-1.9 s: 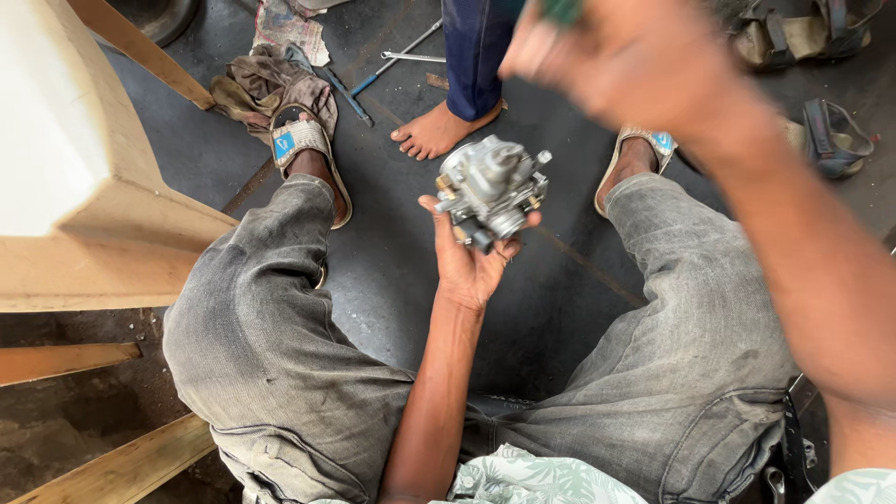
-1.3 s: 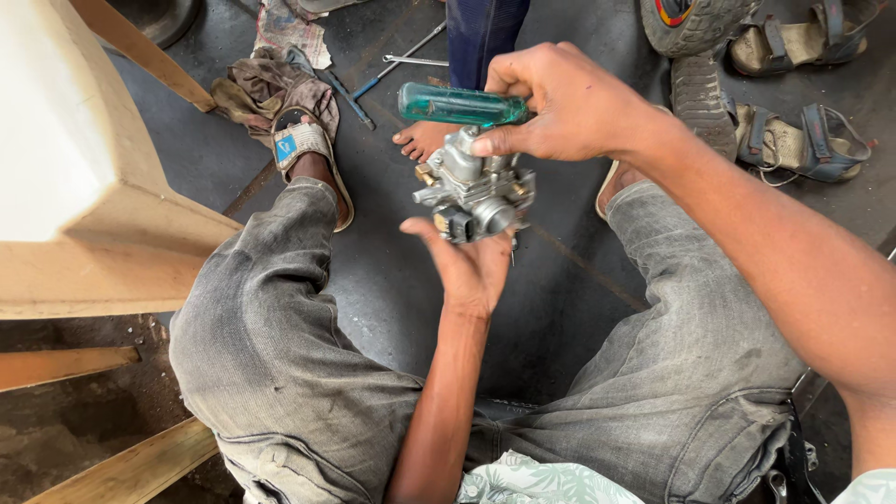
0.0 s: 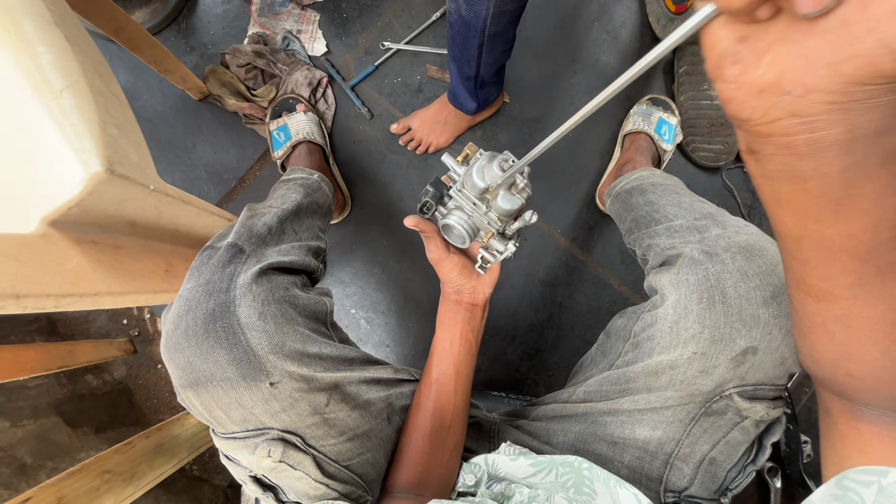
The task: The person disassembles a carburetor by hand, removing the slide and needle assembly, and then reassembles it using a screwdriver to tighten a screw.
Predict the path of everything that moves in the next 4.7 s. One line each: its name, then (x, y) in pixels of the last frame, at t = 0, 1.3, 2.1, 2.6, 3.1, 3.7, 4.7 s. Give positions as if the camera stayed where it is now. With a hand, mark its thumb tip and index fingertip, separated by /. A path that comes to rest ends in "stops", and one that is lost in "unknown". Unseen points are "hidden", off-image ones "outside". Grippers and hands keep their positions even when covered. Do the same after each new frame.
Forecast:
silver metal carburetor: (479, 203) (482, 210) (489, 219) (488, 220) (488, 220) (480, 211) (479, 214)
long screwdriver with green handle: (630, 74) (657, 85) (646, 109) (649, 111) (653, 106) (593, 77) (545, 79)
left hand: (406, 220)/(462, 179) (433, 202)/(456, 178) (441, 193)/(464, 177) (445, 196)/(466, 181) (445, 196)/(468, 184) (438, 197)/(457, 185) (435, 199)/(456, 183)
right hand: outside/(791, 15) outside/(834, 27) outside/(794, 47) outside/(772, 47) outside/(751, 37) (586, 43)/(592, 54) (542, 69)/(537, 52)

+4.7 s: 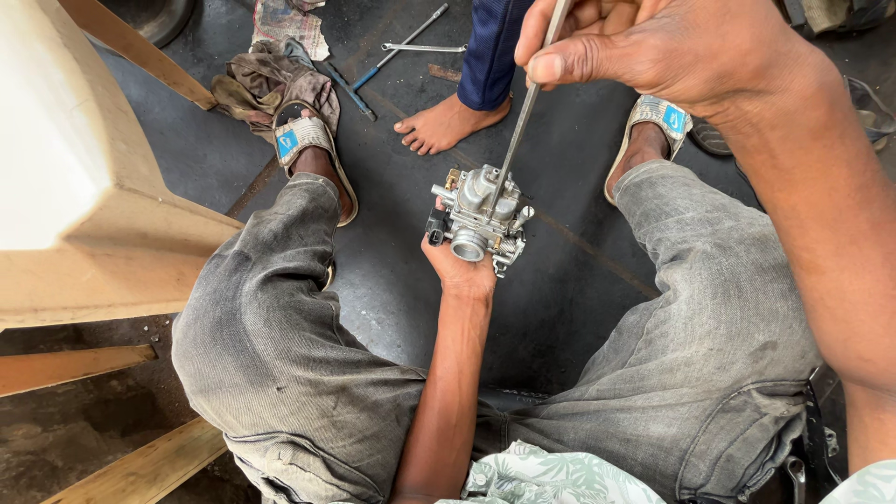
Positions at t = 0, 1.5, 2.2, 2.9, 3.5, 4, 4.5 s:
silver metal carburetor: (480, 216) (471, 210) (453, 210) (486, 219) (499, 212) (502, 209) (509, 216)
long screwdriver with green handle: (535, 81) (707, 39) (445, 139) (468, 191) (654, 73) (567, 98) (566, 99)
left hand: (436, 201)/(457, 185) (422, 203)/(443, 178) (387, 217)/(400, 177) (427, 196)/(472, 177) (437, 195)/(474, 184) (441, 188)/(476, 183) (453, 196)/(476, 196)
right hand: (531, 71)/(526, 54) (575, 32)/outside (443, 195)/(484, 144) (479, 234)/(475, 174) outside outside/(715, 26) unknown

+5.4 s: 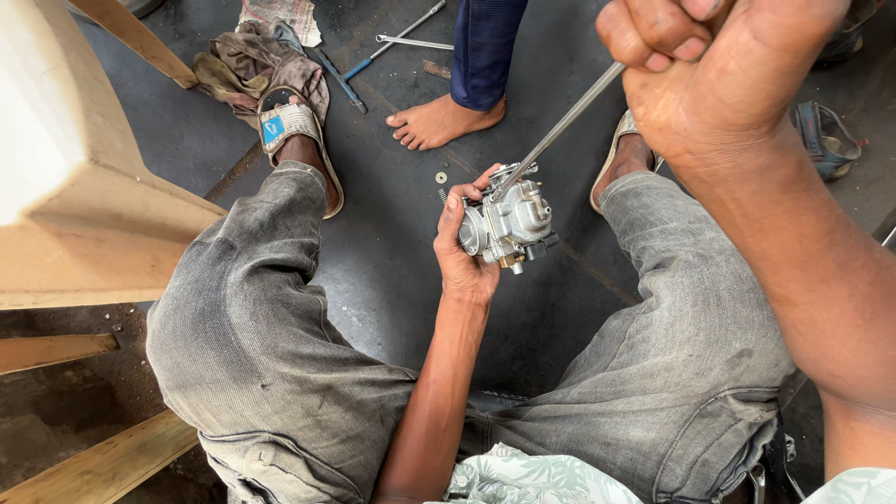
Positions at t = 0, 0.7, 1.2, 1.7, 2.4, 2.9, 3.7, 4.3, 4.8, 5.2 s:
silver metal carburetor: (504, 220) (498, 219) (497, 216) (491, 213) (464, 188) (465, 185) (479, 191) (471, 194) (471, 208) (473, 211)
long screwdriver with green handle: (581, 104) hidden (508, 75) (560, 80) (515, 288) (510, 348) stops
left hand: (450, 192)/(474, 199) (437, 195)/(463, 198) (435, 191)/(463, 197) (426, 197)/(457, 195) (396, 184)/(431, 168) (399, 182)/(435, 168) (411, 186)/(450, 152) (405, 183)/(437, 159) (410, 196)/(462, 171) (411, 200)/(458, 179)
right hand: outside/(736, 33) (502, 93)/(510, 81) (525, 80)/(511, 48) (618, 2)/(612, 7) (492, 257)/(491, 262) (497, 195)/(498, 184) (521, 171)/(503, 153) (519, 165)/(495, 159) (512, 175)/(488, 165) (501, 194)/(501, 182)

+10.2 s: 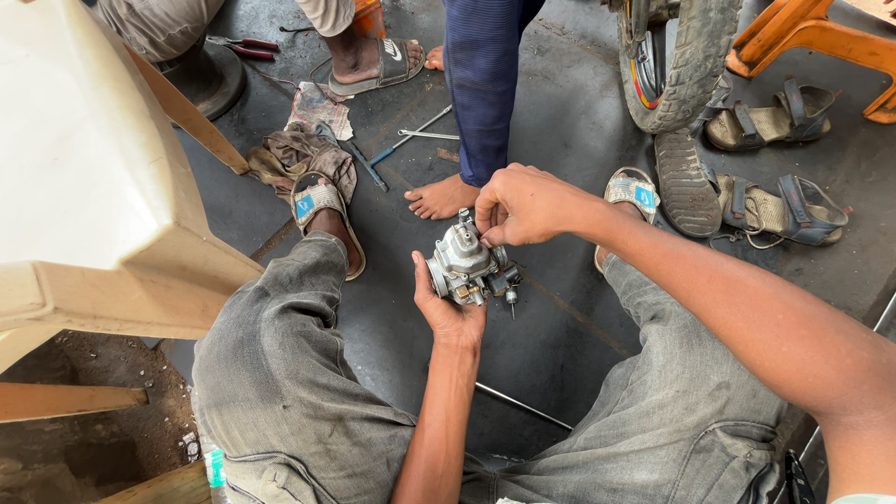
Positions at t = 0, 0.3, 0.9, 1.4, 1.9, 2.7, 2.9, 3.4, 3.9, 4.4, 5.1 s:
right hand: (491, 241)/(490, 234) (492, 240)/(489, 234) (494, 222)/(489, 219) (482, 255)/(479, 244) (483, 271)/(476, 267) (481, 279)/(470, 274) stops

